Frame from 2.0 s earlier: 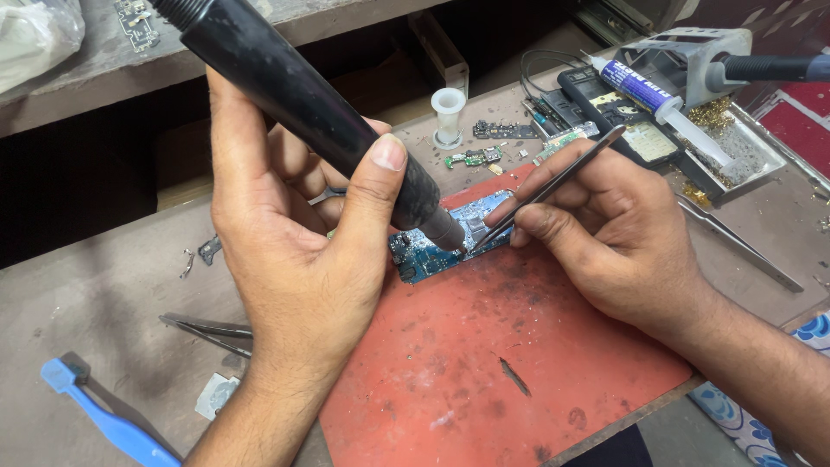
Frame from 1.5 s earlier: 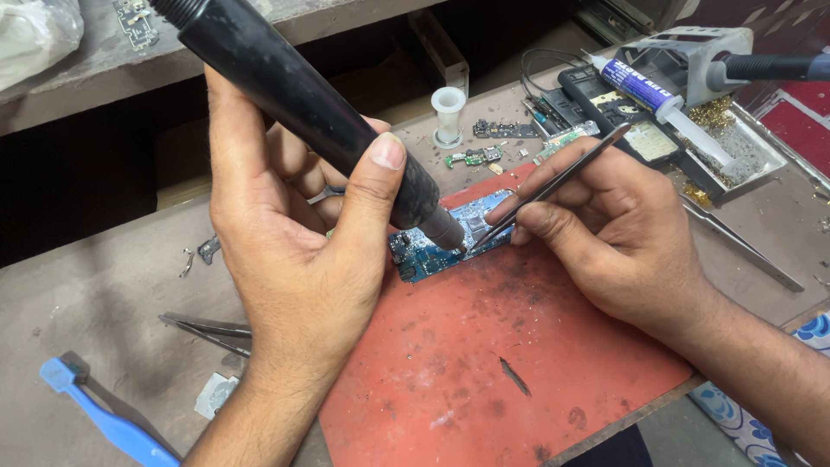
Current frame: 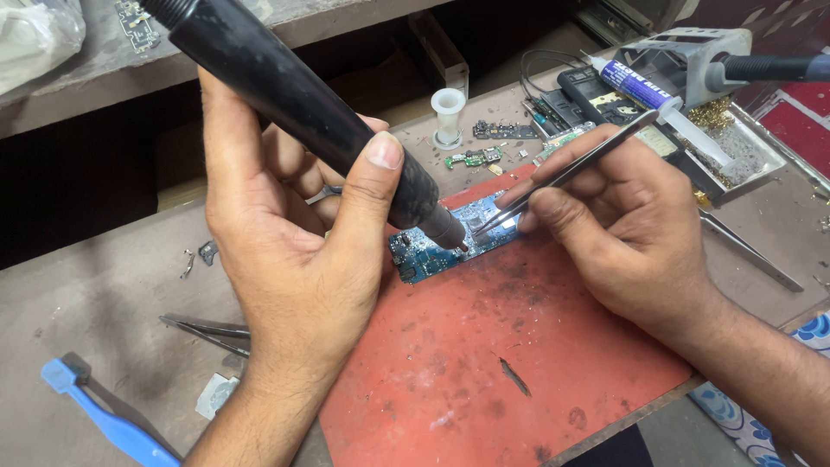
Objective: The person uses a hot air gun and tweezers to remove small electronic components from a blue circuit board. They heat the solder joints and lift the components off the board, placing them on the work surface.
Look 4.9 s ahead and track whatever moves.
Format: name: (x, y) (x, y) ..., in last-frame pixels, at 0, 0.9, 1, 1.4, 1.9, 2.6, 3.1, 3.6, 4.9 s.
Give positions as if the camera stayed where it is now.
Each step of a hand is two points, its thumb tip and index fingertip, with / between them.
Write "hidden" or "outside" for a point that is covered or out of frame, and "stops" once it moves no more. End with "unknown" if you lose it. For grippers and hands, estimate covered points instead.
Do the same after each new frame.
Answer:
black hot air gun: (306, 106) (304, 103) (299, 99) (256, 93) (242, 96) (253, 99) (254, 99) stops
metal tweezers: (565, 173) (627, 127) (633, 119) (656, 99) (641, 118) (638, 122) (635, 124) (644, 119) (635, 170)
left hand: (383, 137)/(228, 26) (385, 136)/(232, 26) (388, 132)/(225, 19) (365, 124)/(173, 33) (355, 112)/(121, 26) (362, 118)/(138, 31) (366, 118)/(145, 27) stops
right hand: (545, 195)/(541, 176) (589, 142)/(598, 123) (594, 131)/(603, 115) (620, 120)/(627, 99) (619, 141)/(621, 118) (613, 145)/(613, 129) (611, 145)/(610, 131) (620, 134)/(621, 117) (669, 150)/(642, 156)

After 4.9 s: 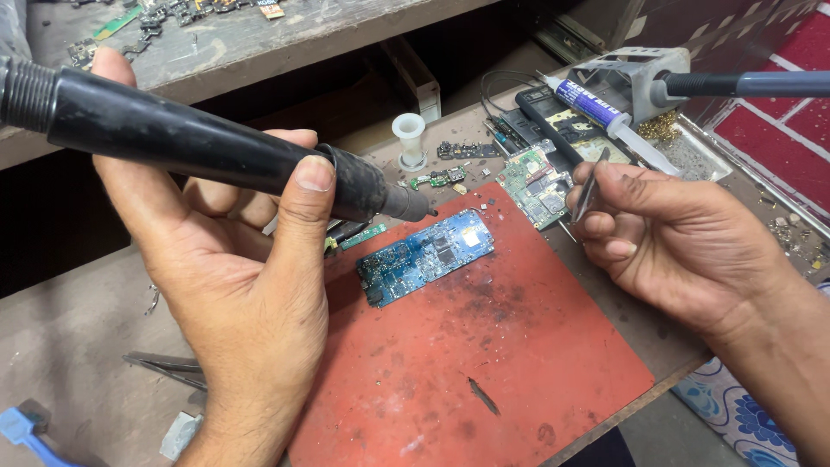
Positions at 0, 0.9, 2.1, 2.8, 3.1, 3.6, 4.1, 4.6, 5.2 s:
black hot air gun: (214, 147) (217, 143) (225, 151) (226, 149) (228, 148) (226, 149) (230, 150) (228, 150) (257, 154)
metal tweezers: (589, 188) (538, 146) (504, 205) (499, 209) (505, 203) (517, 203) (505, 216) (509, 212) (509, 199)
left hand: (321, 163)/(102, 82) (328, 171)/(121, 81) (319, 169)/(160, 83) (318, 166)/(159, 81) (318, 172)/(173, 92) (320, 168)/(163, 86) (321, 171)/(173, 91) (318, 168)/(162, 86) (333, 180)/(193, 84)
right hand: (617, 169)/(594, 175) (522, 164)/(518, 151) (474, 230)/(481, 209) (470, 235)/(483, 215) (475, 230)/(488, 208) (487, 228)/(490, 202) (476, 242)/(484, 221) (480, 237)/(486, 213) (493, 218)/(488, 196)

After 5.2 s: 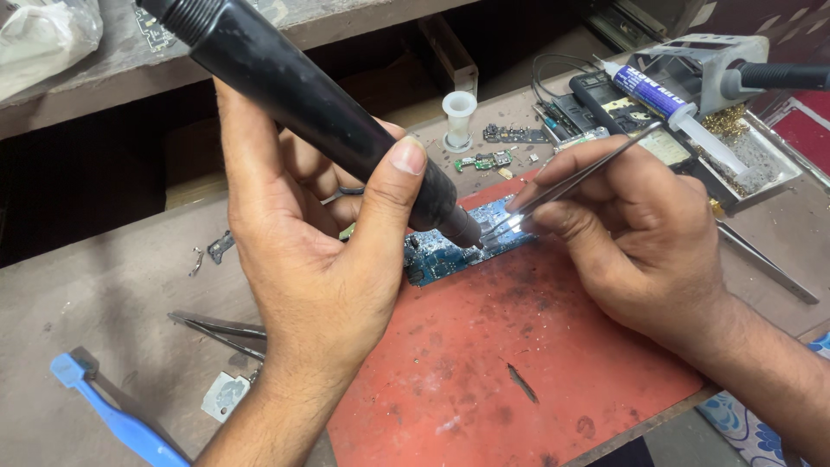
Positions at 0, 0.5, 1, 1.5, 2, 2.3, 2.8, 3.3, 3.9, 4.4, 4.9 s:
metal tweezers: (571, 182) (565, 187) (561, 193) (558, 196) (560, 190) (559, 189) (558, 191) (556, 190) (570, 186) (580, 193) (573, 194)
left hand: (401, 145)/(264, 35) (401, 145)/(250, 33) stops
right hand: (550, 201)/(548, 177) (549, 214)/(543, 184) (545, 217)/(540, 189) (539, 219)/(535, 187) (544, 214)/(539, 186) (544, 212)/(540, 184) (543, 212)/(538, 186) (540, 214)/(536, 186) (547, 213)/(546, 185) (553, 222)/(555, 196) (549, 218)/(551, 194)

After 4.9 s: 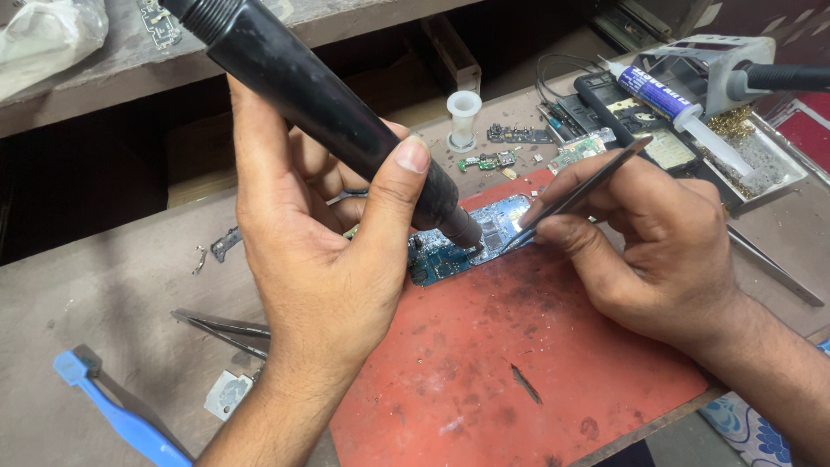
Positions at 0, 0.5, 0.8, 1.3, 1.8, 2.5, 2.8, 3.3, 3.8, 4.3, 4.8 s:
black hot air gun: (332, 114) (332, 114) (331, 114) (331, 114) (335, 113) (335, 115) (334, 116) (308, 107) (316, 108) stops
metal tweezers: (577, 193) (579, 189) (588, 180) (571, 196) (566, 198) (564, 198) (566, 199) (575, 192) (569, 198) (576, 194) (566, 200)
left hand: (408, 143)/(255, 30) (406, 143)/(259, 32) (406, 143)/(261, 29) (405, 144)/(265, 32) (409, 144)/(268, 30) (408, 144)/(268, 30) (406, 141)/(263, 30) (391, 134)/(245, 32) (396, 138)/(262, 39) (398, 141)/(269, 42) (400, 141)/(275, 40)

